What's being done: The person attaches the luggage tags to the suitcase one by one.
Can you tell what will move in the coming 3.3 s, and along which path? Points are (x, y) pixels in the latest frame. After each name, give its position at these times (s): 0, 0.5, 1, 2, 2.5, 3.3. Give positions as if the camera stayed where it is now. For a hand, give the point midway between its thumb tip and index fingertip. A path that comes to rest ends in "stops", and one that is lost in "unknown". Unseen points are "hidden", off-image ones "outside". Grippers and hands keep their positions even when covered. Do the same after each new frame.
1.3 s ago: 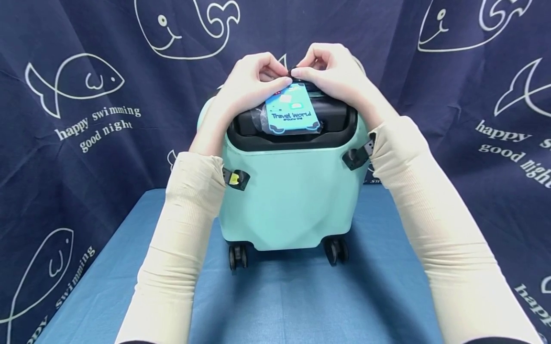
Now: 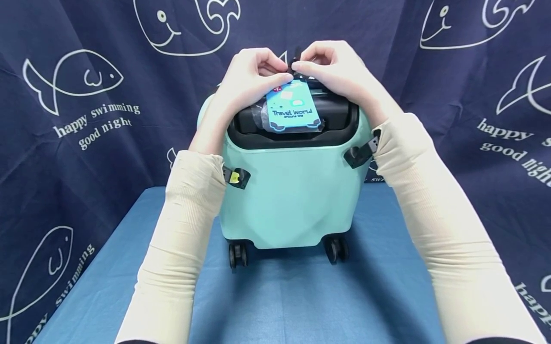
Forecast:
left hand: (293, 74) (288, 66) (276, 70) (287, 107) (284, 116) (285, 115)

